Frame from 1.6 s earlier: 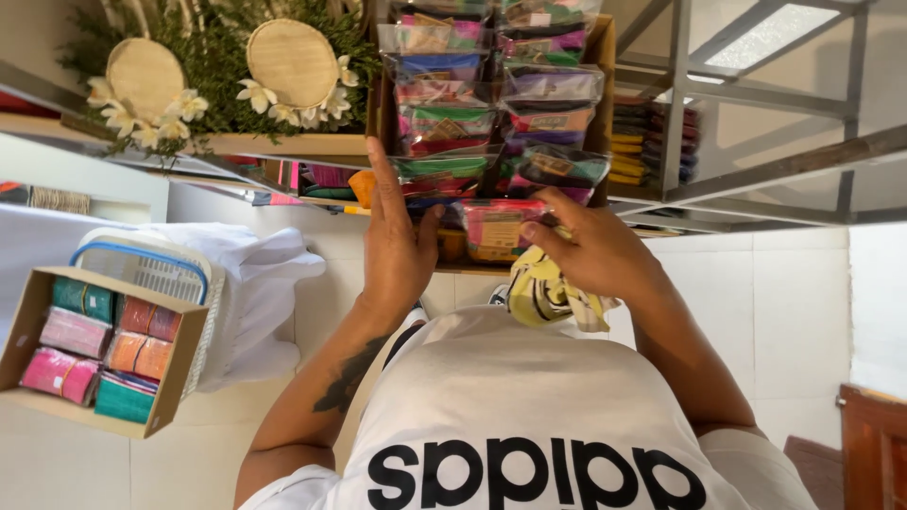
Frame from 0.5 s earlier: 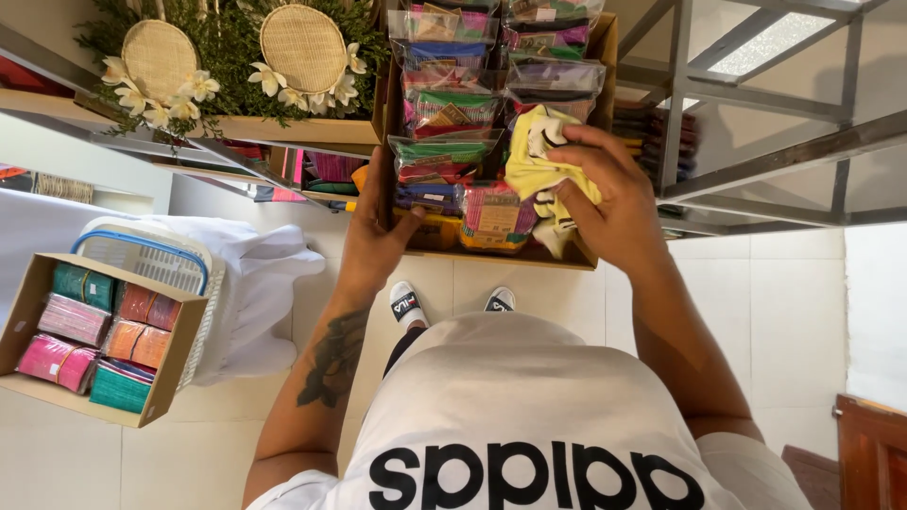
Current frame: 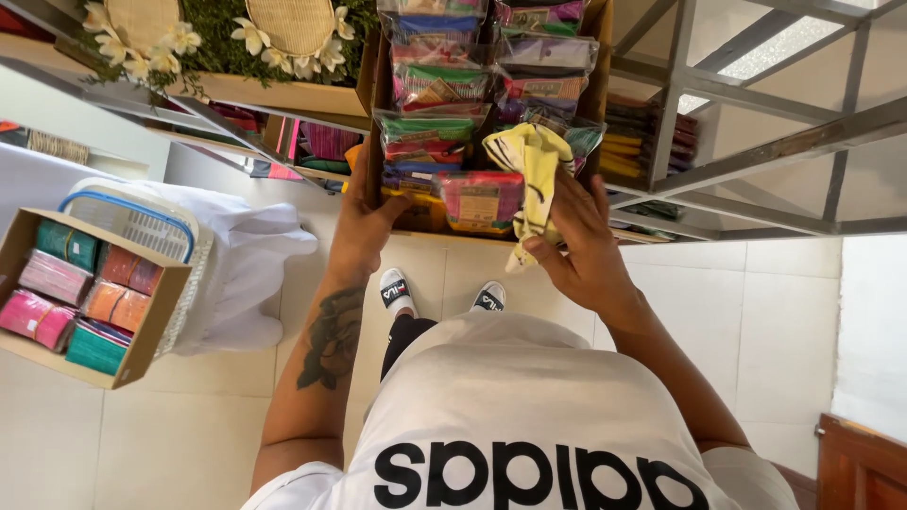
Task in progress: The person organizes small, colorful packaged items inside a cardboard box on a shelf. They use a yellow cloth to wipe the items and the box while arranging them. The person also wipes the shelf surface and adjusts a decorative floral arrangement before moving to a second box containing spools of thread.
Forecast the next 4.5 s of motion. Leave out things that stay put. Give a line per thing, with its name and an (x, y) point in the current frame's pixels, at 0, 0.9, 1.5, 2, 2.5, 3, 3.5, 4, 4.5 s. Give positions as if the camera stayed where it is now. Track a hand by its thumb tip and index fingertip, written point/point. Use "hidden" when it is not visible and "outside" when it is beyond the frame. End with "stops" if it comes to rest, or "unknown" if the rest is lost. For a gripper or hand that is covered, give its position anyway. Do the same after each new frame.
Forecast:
cardboard box of colorful packets: (485, 99) (469, 115) (467, 123) (466, 153) (464, 203) (560, 254) (729, 310) (765, 292) (743, 286)
yellow striped cloth: (536, 177) (550, 193) (475, 225) (481, 280) (494, 329) (565, 387) (694, 435) (705, 421) (697, 420)
pink packet with tan label: (479, 200) (479, 200) (459, 183) (456, 244) (470, 300) (570, 371) (754, 443) (783, 418) (765, 412)
left hand: (419, 194)/(373, 133) (443, 219)/(440, 218) (435, 212)/(432, 220) (434, 267)/(438, 276) (446, 321)/(453, 331) (515, 374)/(526, 375) (656, 413)/(665, 421) (680, 399)/(684, 399) (674, 403)/(680, 401)
right hand: (519, 239)/(531, 176) (525, 244)/(538, 240) (494, 234)/(473, 210) (492, 282)/(475, 267) (500, 329)/(487, 316) (564, 386)/(559, 373) (687, 428)/(695, 421) (697, 421)/(712, 411) (689, 416)/(701, 408)

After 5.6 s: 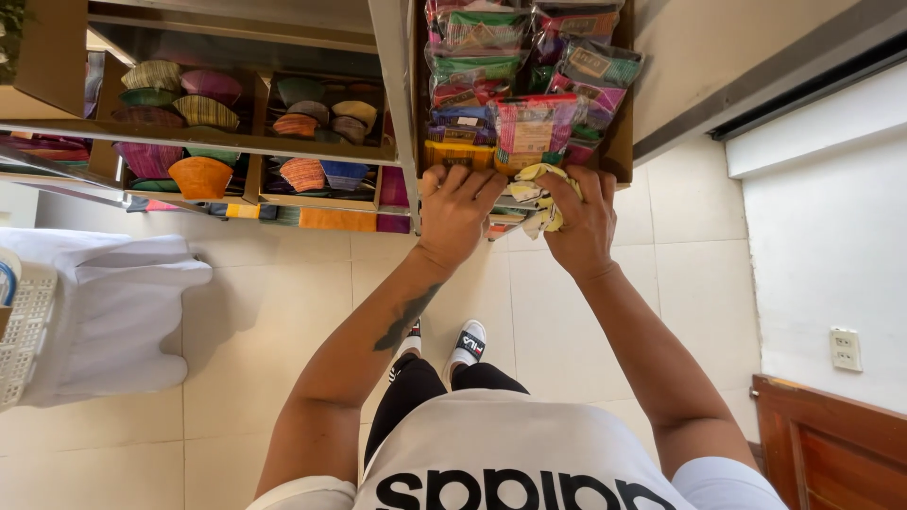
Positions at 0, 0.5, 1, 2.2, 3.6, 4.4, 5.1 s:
cardboard box of colorful packets: (527, 74) (530, 57) (529, 51) (543, 58) outside stops
yellow striped cloth: (540, 193) (539, 172) (561, 139) (578, 115) (243, 102) (187, 15) (285, 106)
pink packet with tan label: (534, 132) (535, 103) (535, 73) stops
left hand: (486, 180)/(504, 179) (490, 164)/(505, 158) (497, 167)/(498, 100) (504, 143)/(498, 96) (259, 154)/(230, 94) (201, 61)/(160, 24) (299, 149)/(287, 101)
right hand: (549, 200)/(538, 179) (547, 180)/(536, 156) (564, 179)/(582, 110) (578, 144)/(589, 105) (285, 168)/(248, 120) (219, 63)/(205, 58) (320, 148)/(296, 125)

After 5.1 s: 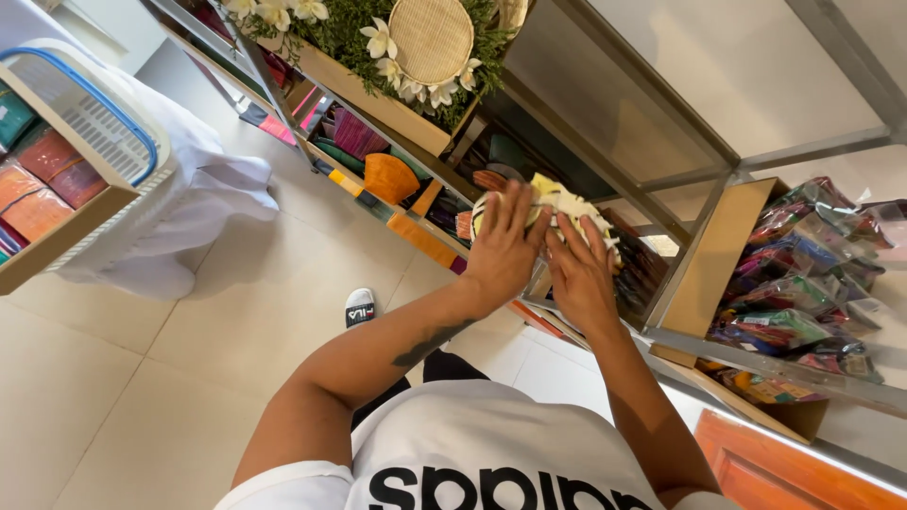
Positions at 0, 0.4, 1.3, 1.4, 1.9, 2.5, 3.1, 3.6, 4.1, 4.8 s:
yellow striped cloth: (546, 213) (548, 124) (548, 134) (543, 137) (540, 157) (545, 160) (553, 114) (558, 192) (593, 117) (625, 244)
left hand: (534, 249)/(548, 210) (526, 159)/(532, 116) (528, 170)/(529, 130) (525, 180)/(526, 143) (526, 191)/(525, 157) (523, 195)/(530, 159) (523, 146)/(528, 113) (547, 240)/(556, 204) (568, 160)/(576, 120) (588, 283)/(617, 256)
right hand: (551, 259)/(544, 231) (547, 158)/(539, 129) (542, 174)/(534, 143) (537, 184)/(531, 152) (532, 196)/(527, 166) (537, 199)/(535, 167) (544, 156)/(540, 125) (561, 248)/(553, 210) (580, 162)/(579, 129) (612, 298)/(620, 265)

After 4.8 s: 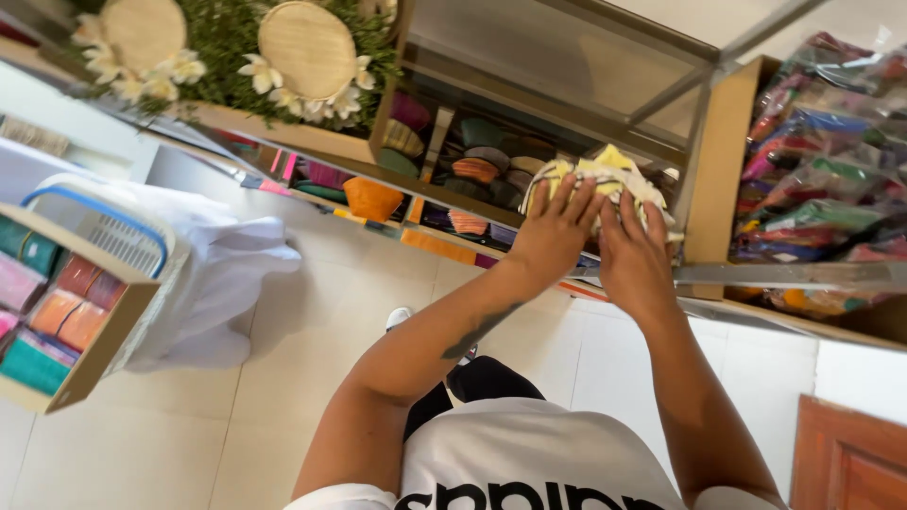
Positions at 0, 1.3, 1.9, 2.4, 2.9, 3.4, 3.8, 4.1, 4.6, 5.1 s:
yellow striped cloth: (602, 181) (305, 157) (313, 178) (403, 160) (408, 167) (337, 128) (356, 165) (358, 184) (382, 188) (449, 221)
box of woven floral decorations: (241, 64) (266, 45) (276, 57) (276, 57) (276, 57) (276, 57) (276, 57) (276, 57) (288, 64) (366, 93)
left hand: (578, 233)/(599, 197) (256, 190)/(243, 149) (255, 167)/(256, 155) (305, 82)/(233, 3) (304, 97)/(247, 1) (294, 133)/(295, 112) (287, 134)/(283, 99) (270, 154)/(244, 116) (114, 112)/(58, 85) (156, 137)/(199, 107)
right hand: (605, 241)/(604, 205) (339, 187)/(311, 125) (351, 190)/(312, 146) (426, 141)/(417, 122) (431, 150)/(431, 132) (362, 149)/(332, 113) (343, 161)/(352, 141) (347, 187)/(355, 157) (382, 193)/(397, 168) (447, 225)/(464, 210)

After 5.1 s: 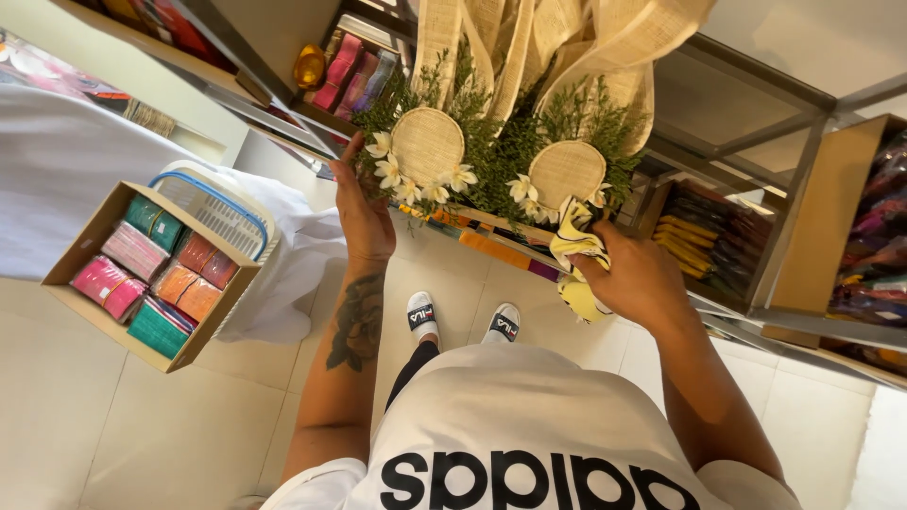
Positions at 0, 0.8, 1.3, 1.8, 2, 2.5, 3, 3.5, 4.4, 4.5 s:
yellow striped cloth: (578, 255) (712, 338) (775, 373) (775, 368) (775, 367) (856, 415) (821, 369) (883, 425) (488, 213) (475, 168)
box of woven floral decorations: (507, 125) (670, 195) (724, 224) (738, 238) (741, 239) (802, 252) (731, 221) (739, 216) (676, 217) (676, 217)
left hand: (327, 164)/(356, 132) (490, 218)/(508, 189) (575, 254)/(542, 203) (596, 256)/(561, 205) (601, 256)/(564, 205) (673, 277)/(648, 214) (788, 350)/(827, 334) (776, 370)/(840, 354) (460, 189)/(454, 152) (455, 169)/(432, 99)
right hand: (580, 261)/(592, 244) (712, 341)/(721, 338) (791, 385)/(799, 375) (791, 390)/(791, 370) (790, 385)/(792, 368) (905, 444)/(904, 410) (843, 365)/(858, 344) (893, 433)/(892, 416) (490, 218)/(503, 152) (492, 183)/(501, 112)

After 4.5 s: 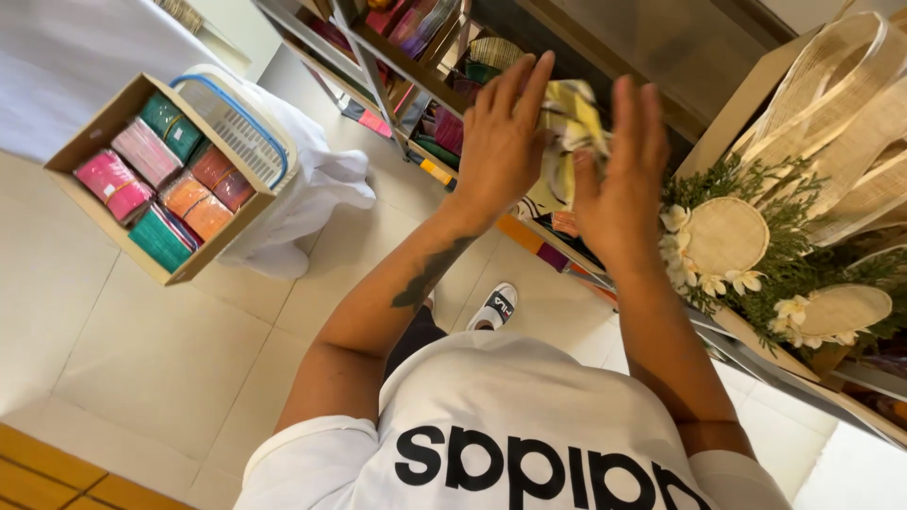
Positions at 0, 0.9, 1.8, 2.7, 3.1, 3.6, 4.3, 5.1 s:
yellow striped cloth: (570, 139) (530, 55) (544, 126) (551, 129) (550, 92) (578, 126) (870, 382) (815, 317)
box of woven floral decorations: (801, 220) (801, 220) (801, 220) (801, 220) (801, 220) (801, 220) outside (843, 230)
left hand: (541, 136)/(547, 57) (527, 94)/(524, 48) (538, 155)/(541, 119) (536, 162)/(543, 122) (531, 141)/(538, 95) (552, 166)/(570, 129) (744, 193)/(760, 155) (683, 126)/(694, 98)
right hand: (584, 157)/(624, 85) (525, 116)/(531, 70) (548, 195)/(544, 137) (540, 200)/(547, 139) (534, 182)/(540, 109) (560, 193)/(567, 156) outside (853, 360)/(843, 359)

